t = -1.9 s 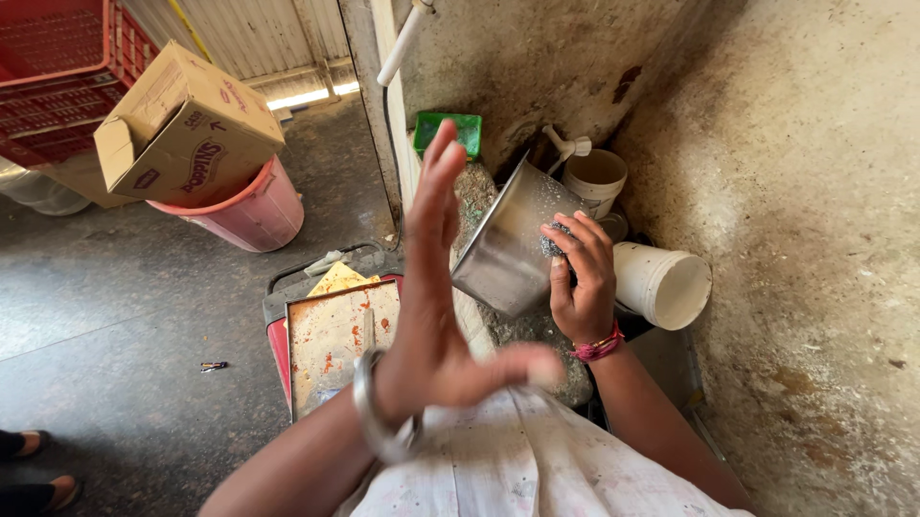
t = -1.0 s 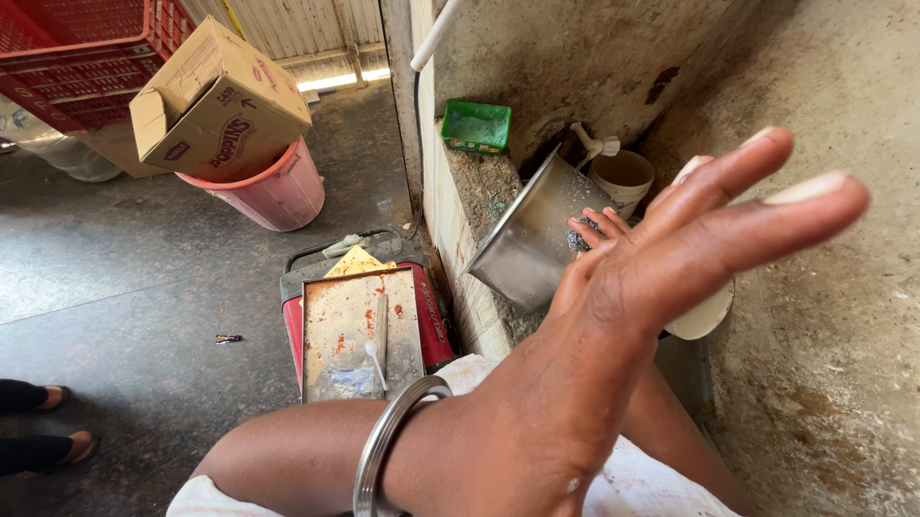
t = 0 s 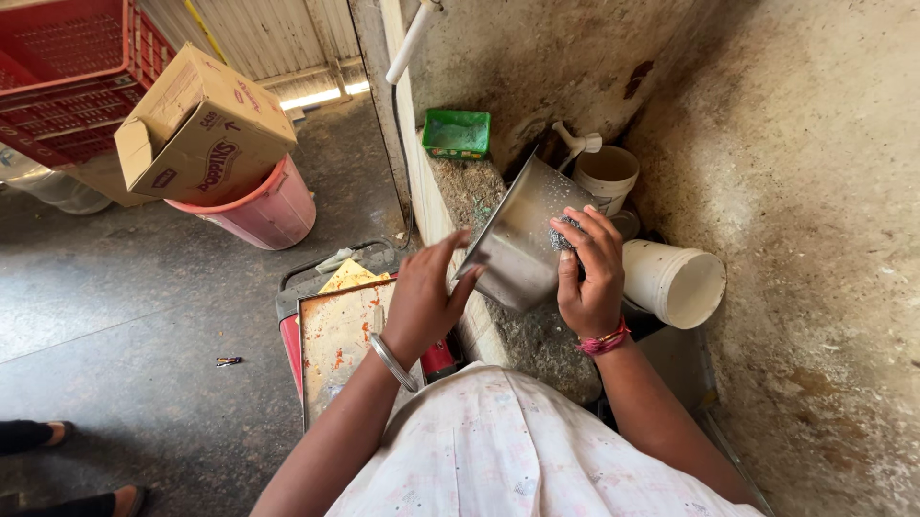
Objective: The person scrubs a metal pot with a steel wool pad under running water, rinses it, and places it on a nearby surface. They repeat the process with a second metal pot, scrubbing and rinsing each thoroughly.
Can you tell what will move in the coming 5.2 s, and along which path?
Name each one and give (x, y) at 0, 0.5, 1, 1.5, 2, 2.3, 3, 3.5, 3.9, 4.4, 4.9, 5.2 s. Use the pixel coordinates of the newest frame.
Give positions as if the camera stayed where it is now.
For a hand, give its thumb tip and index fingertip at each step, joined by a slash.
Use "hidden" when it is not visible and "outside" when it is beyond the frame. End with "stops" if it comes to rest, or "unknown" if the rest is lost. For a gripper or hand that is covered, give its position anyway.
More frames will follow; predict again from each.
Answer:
steel wool pad: (565, 236) (563, 235) (563, 235) (565, 233) (563, 237) (563, 237) (553, 172) (518, 235) (512, 242) stops
left hand: (482, 269)/(467, 227) (454, 287)/(468, 248) (456, 285)/(466, 258) (454, 286)/(469, 241) (453, 290)/(469, 244) (451, 292)/(467, 246) (443, 299)/(457, 257) stops
right hand: (568, 247)/(555, 223) (568, 250)/(554, 223) (567, 249)/(554, 223) (568, 248)/(555, 221) (565, 250)/(553, 225) (565, 250)/(553, 225) (555, 171)/(549, 158) (500, 265)/(494, 221) (499, 276)/(483, 239) (494, 284)/(480, 243) (499, 278)/(481, 243) (501, 280)/(485, 244)

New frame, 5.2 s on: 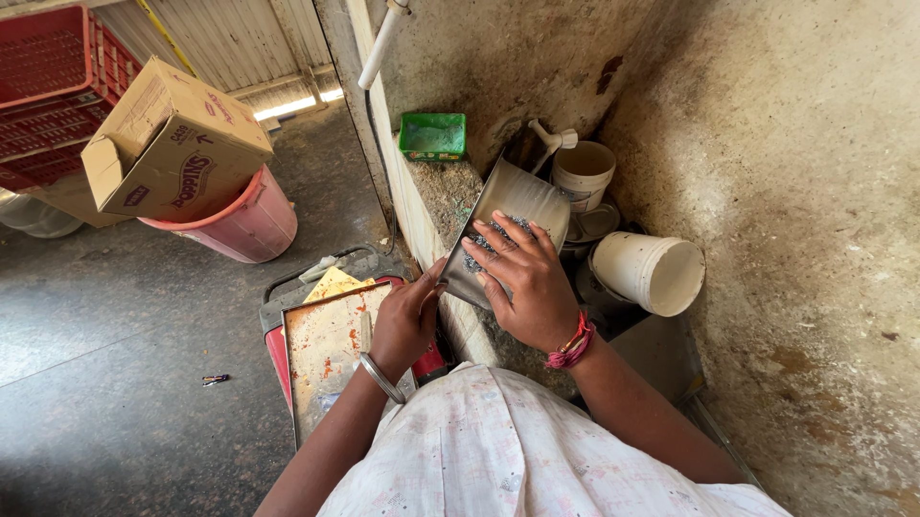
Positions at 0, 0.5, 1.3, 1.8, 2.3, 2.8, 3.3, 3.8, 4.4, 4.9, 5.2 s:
steel wool pad: (493, 243) (569, 225) (576, 222) (576, 224) (568, 235) (572, 233) (581, 200) (532, 219) (513, 176) (494, 223) (508, 184)
left hand: (432, 297)/(444, 256) (437, 294)/(448, 260) (451, 293)/(456, 274) (451, 292)/(455, 275) (451, 291)/(458, 269) (454, 286)/(461, 261) (454, 280)/(460, 259) (456, 253)/(461, 232) (466, 255)/(460, 224) (436, 244)/(440, 242) (450, 223)/(447, 226)
right hand: (484, 278)/(466, 244) (567, 226)/(563, 207) (570, 222)/(565, 206) (564, 225)/(564, 207) (564, 239)/(560, 223) (565, 237)/(562, 221) (573, 201)/(568, 186) (530, 232)/(517, 215) (514, 198)/(505, 165) (468, 257)/(457, 214) (488, 219)/(496, 168)

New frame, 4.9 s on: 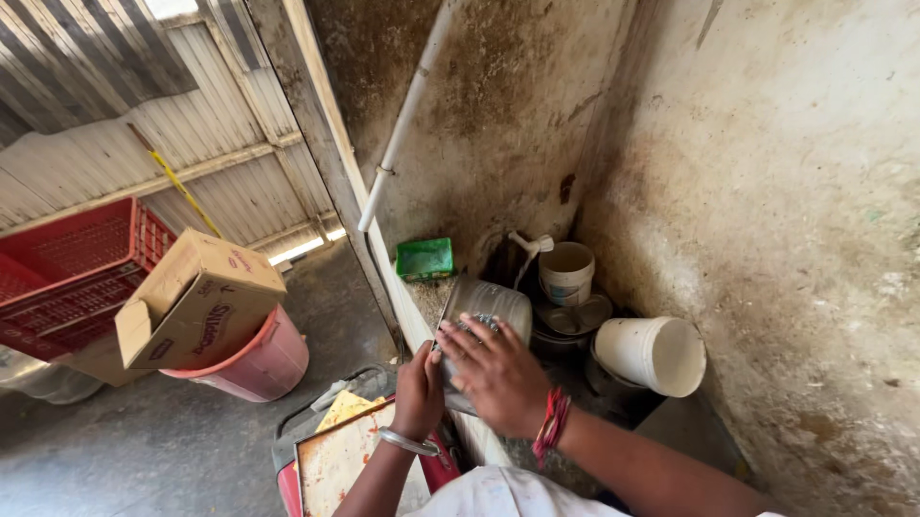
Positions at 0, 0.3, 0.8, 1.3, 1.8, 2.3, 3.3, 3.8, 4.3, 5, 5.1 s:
stainless steel pot: (483, 327) (483, 340) (487, 332) (491, 324) (485, 343) (394, 415) (499, 384) (561, 355) (516, 352) (501, 349) (502, 348)
steel wool pad: (482, 325) (491, 288) (510, 281) (510, 281) (509, 281) (451, 376) (418, 265) stops
left hand: (436, 351)/(441, 349) (446, 330)/(444, 333) (444, 349)/(449, 357) (453, 343)/(457, 347) (440, 346)/(439, 374) (353, 444)/(363, 462) (570, 414)/(551, 402) (576, 309)/(571, 291) (520, 304)/(518, 312) (543, 278)/(528, 275) (542, 277)/(527, 274)
right hand: (465, 359)/(450, 321) (480, 322)/(480, 276) (497, 303)/(507, 264) (499, 302)/(496, 258) (516, 289)/(504, 279) (466, 376)/(454, 349) (565, 460)/(559, 427) (601, 382)/(591, 392) (540, 358)/(524, 367) (526, 352)/(513, 360) (525, 351)/(512, 359)

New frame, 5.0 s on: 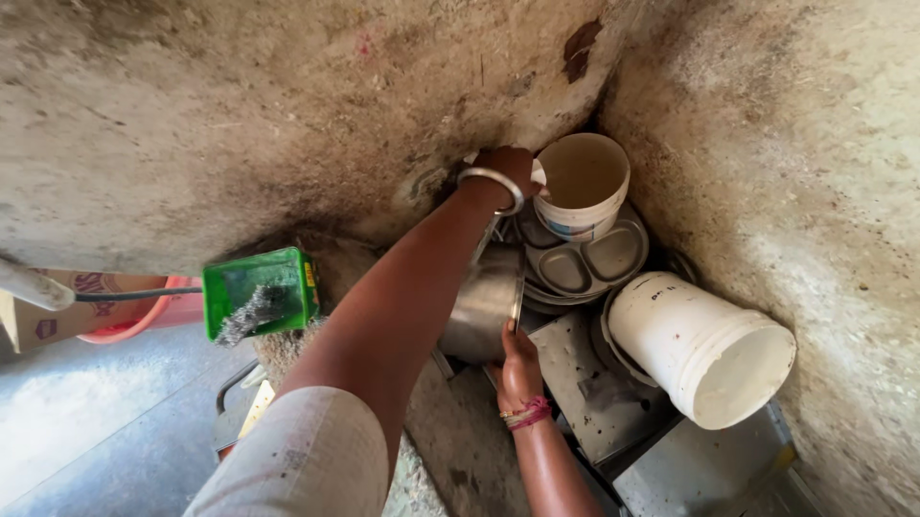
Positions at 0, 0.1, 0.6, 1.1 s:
stainless steel pot: (479, 304) (480, 303) (481, 296) (496, 296)
left hand: (547, 194)/(525, 183) (545, 193)/(523, 181) (544, 190)/(532, 163) (486, 231)/(483, 219)
right hand: (512, 315)/(498, 313) (510, 314)/(496, 312) (503, 299)/(491, 299) (493, 303)/(486, 296)

